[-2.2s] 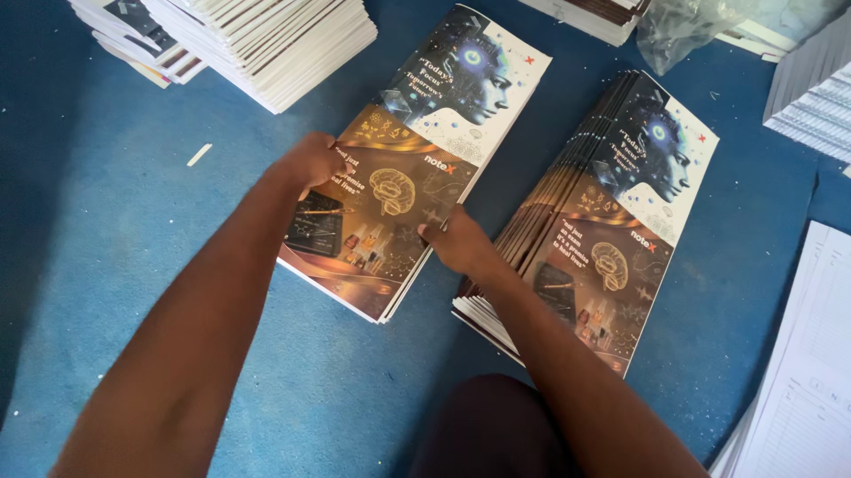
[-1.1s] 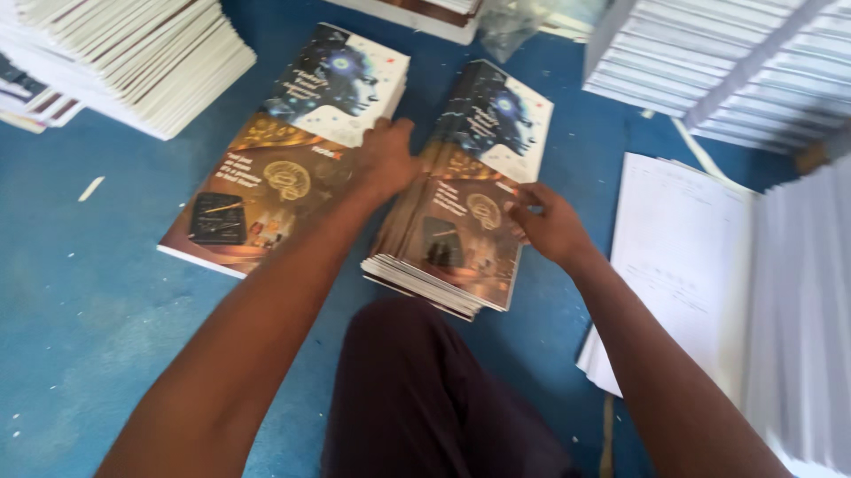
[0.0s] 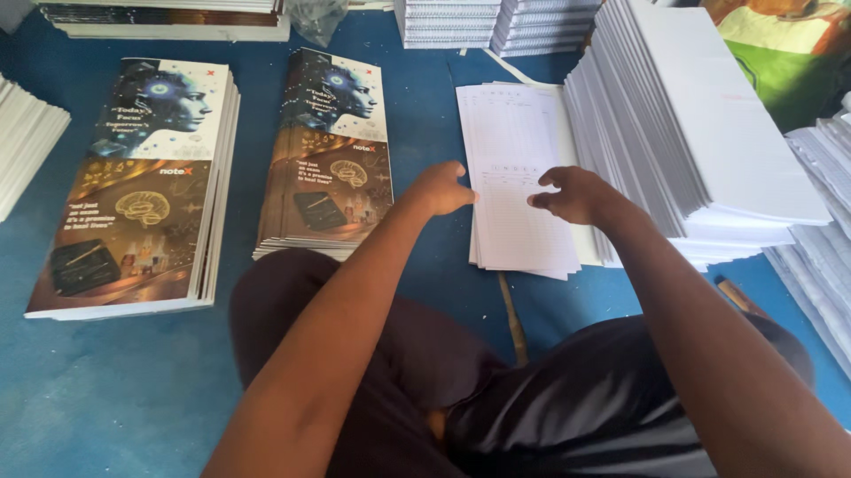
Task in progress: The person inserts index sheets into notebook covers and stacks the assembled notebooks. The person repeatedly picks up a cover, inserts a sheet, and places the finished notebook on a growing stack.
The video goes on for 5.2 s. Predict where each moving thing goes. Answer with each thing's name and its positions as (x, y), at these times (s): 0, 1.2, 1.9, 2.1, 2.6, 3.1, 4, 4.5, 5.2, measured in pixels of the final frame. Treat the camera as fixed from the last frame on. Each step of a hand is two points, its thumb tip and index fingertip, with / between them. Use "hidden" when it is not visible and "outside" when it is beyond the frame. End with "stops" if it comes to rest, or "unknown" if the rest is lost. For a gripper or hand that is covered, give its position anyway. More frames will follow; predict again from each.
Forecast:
folded white index sheet: (516, 173) (523, 173) (526, 170) (496, 168) (482, 172) (477, 176) stops
left hand: (473, 197)/(457, 171) (493, 252)/(500, 225) (489, 194)/(484, 190) (469, 167)/(466, 180) (436, 180)/(427, 171) (413, 189)/(400, 177) (409, 200)/(390, 179) (419, 187)/(409, 176) (439, 193)/(440, 187)
right hand: (533, 202)/(548, 186) (531, 251)/(584, 231) (512, 230)/(530, 184) (495, 230)/(503, 180) (501, 224)/(518, 200) (510, 247)/(523, 219) (534, 264)/(525, 219) (536, 215)/(543, 190) (691, 144)/(717, 115)

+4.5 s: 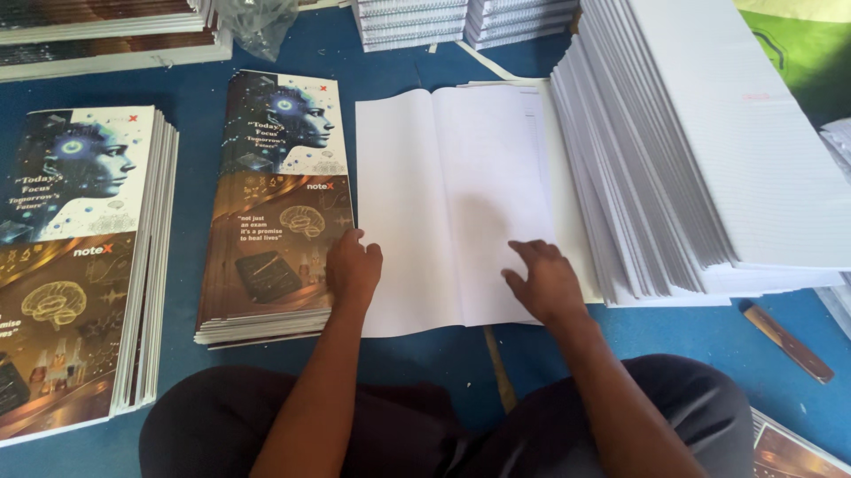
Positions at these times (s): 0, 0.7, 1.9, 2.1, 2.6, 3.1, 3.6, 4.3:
folded bundle of ruled pages: (742, 117) (742, 117) (719, 120) (718, 116) (720, 126) (652, 97) (529, 147) (509, 178)
left hand: (372, 247)/(360, 233) (396, 250)/(398, 241) (373, 260)/(336, 239) (372, 273)/(330, 247) (379, 262)/(371, 246) (394, 270)/(367, 273) (387, 284)/(356, 267) (379, 276)/(370, 263)
right hand: (508, 273)/(513, 242) (683, 185)/(712, 148) (723, 161)/(799, 168) (727, 169)/(796, 177) (760, 153)/(744, 164) (703, 110)/(708, 93) (562, 181)/(565, 165) (538, 204)/(542, 189)

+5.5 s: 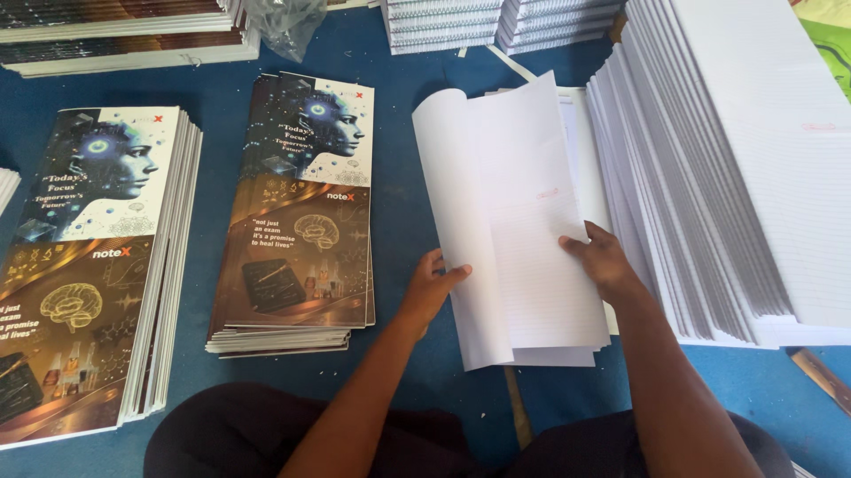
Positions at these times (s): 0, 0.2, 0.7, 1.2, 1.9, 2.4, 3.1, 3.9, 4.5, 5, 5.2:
folded white index sheet: (468, 228) (470, 227) (524, 225) (520, 220) (470, 218) (460, 217) stops
folded bundle of ruled pages: (529, 219) (532, 221) (545, 139) hidden hidden hidden hidden hidden hidden hidden hidden
left hand: (469, 266)/(442, 250) (473, 268)/(441, 252) (476, 264)/(490, 254) (450, 263)/(441, 247) (397, 217)/(390, 196) (397, 223)/(385, 195) (395, 221)/(381, 193) (396, 221)/(380, 193) (394, 216)/(406, 209) (404, 213)/(411, 207) (403, 210)/(411, 204)
right hand: (561, 238)/(570, 230) (562, 241)/(572, 232) (564, 248)/(567, 244) (551, 230)/(556, 226) (507, 247)/(509, 222) (502, 251)/(504, 220) (503, 251)/(505, 224) (501, 259)/(501, 225) (496, 264)/(496, 225) (505, 248)/(506, 225) (522, 225)/(514, 228)

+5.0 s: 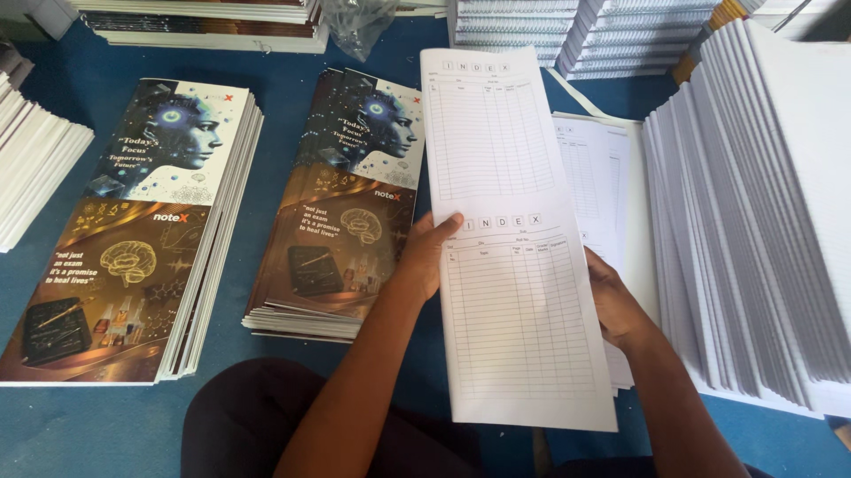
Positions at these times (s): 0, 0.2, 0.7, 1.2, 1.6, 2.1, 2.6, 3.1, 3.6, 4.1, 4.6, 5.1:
folded white index sheet: (508, 226) (510, 224) (535, 239) (527, 251) (526, 263) (525, 261) (529, 258) (537, 255) (555, 254) (587, 245) (613, 241) (591, 232)
printed noteX notebook cover: (355, 179) (355, 179) (355, 179) (355, 179) (355, 179) (355, 179) (355, 179) (353, 180) (365, 184) (443, 203) (455, 211) (464, 210)
left hand: (462, 216)/(466, 211) (462, 212)/(468, 208) (485, 219)/(492, 213) (492, 231)/(492, 230) (487, 271)/(476, 254) (486, 284)/(473, 240) (491, 283)/(474, 240) (416, 276)/(370, 232) (416, 254)/(405, 258) (482, 262)/(474, 263) (484, 265)/(482, 268) (499, 272)/(495, 272)
right hand: (558, 264)/(558, 242) (579, 245)/(565, 247) (624, 223)/(570, 241) (553, 258)/(561, 259) (553, 268)/(558, 264) (550, 274)/(558, 283) (559, 271)/(568, 263) (566, 273)/(569, 259) (585, 274)/(587, 257) (620, 263)/(622, 246) (646, 260)/(652, 243) (623, 250)/(624, 233)

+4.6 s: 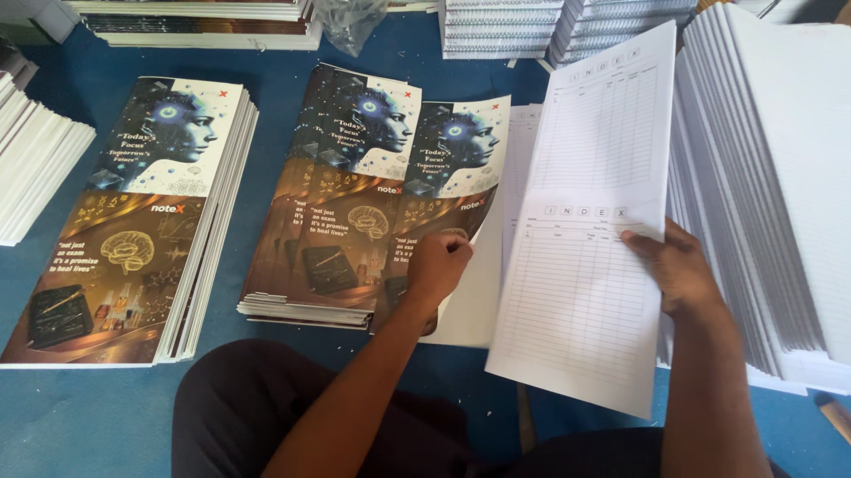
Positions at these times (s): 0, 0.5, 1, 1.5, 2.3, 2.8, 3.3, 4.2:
folded white index sheet: (593, 219) (573, 212) (547, 233) (574, 230) (585, 168) hidden hidden hidden
printed noteX notebook cover: (447, 199) (454, 197) (491, 202) (509, 210) (514, 190) (519, 194) stops
left hand: (470, 247)/(469, 251) (484, 253)/(481, 254) (516, 264)/(507, 264) (463, 234)/(445, 211) (444, 219)/(439, 195) (447, 219)/(443, 195) (448, 219)/(443, 196) (464, 230)/(449, 199)
right hand: (624, 236)/(632, 220) (603, 229)/(606, 212) (554, 235)/(555, 223) (558, 236)/(557, 221) (561, 229)/(557, 211) (567, 229)/(557, 219) (555, 239)/(552, 226) (553, 252)/(552, 232)

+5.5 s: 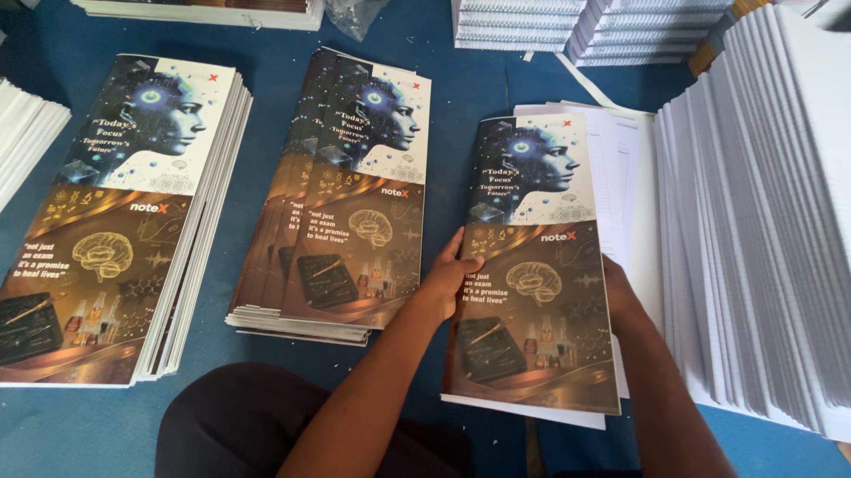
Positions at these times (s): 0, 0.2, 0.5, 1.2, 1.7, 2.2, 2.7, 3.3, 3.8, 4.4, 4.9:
printed noteX notebook cover: (533, 228) (532, 230) (527, 237) (521, 240) (511, 205) (317, 125) (126, 164) (111, 199) (111, 203) (116, 195) (116, 195)
left hand: (481, 260)/(464, 230) (483, 261)/(465, 231) (481, 262)/(461, 230) (474, 299)/(470, 282) (443, 264)/(451, 246) (231, 186)/(236, 167) (23, 234)/(29, 203) (16, 271)/(7, 248) (29, 272)/(21, 258) (12, 270)/outside (136, 191)/(147, 187)
right hand: (563, 283)/(567, 252) (575, 266)/(573, 249) (563, 292)/(560, 298) (559, 296)/(553, 291) (565, 282)/(556, 272) (362, 211)/(356, 191) (165, 245)/(162, 227) (134, 275)/(138, 261) (132, 278)/(153, 254) (116, 250)/(167, 213) (304, 217)/(319, 195)

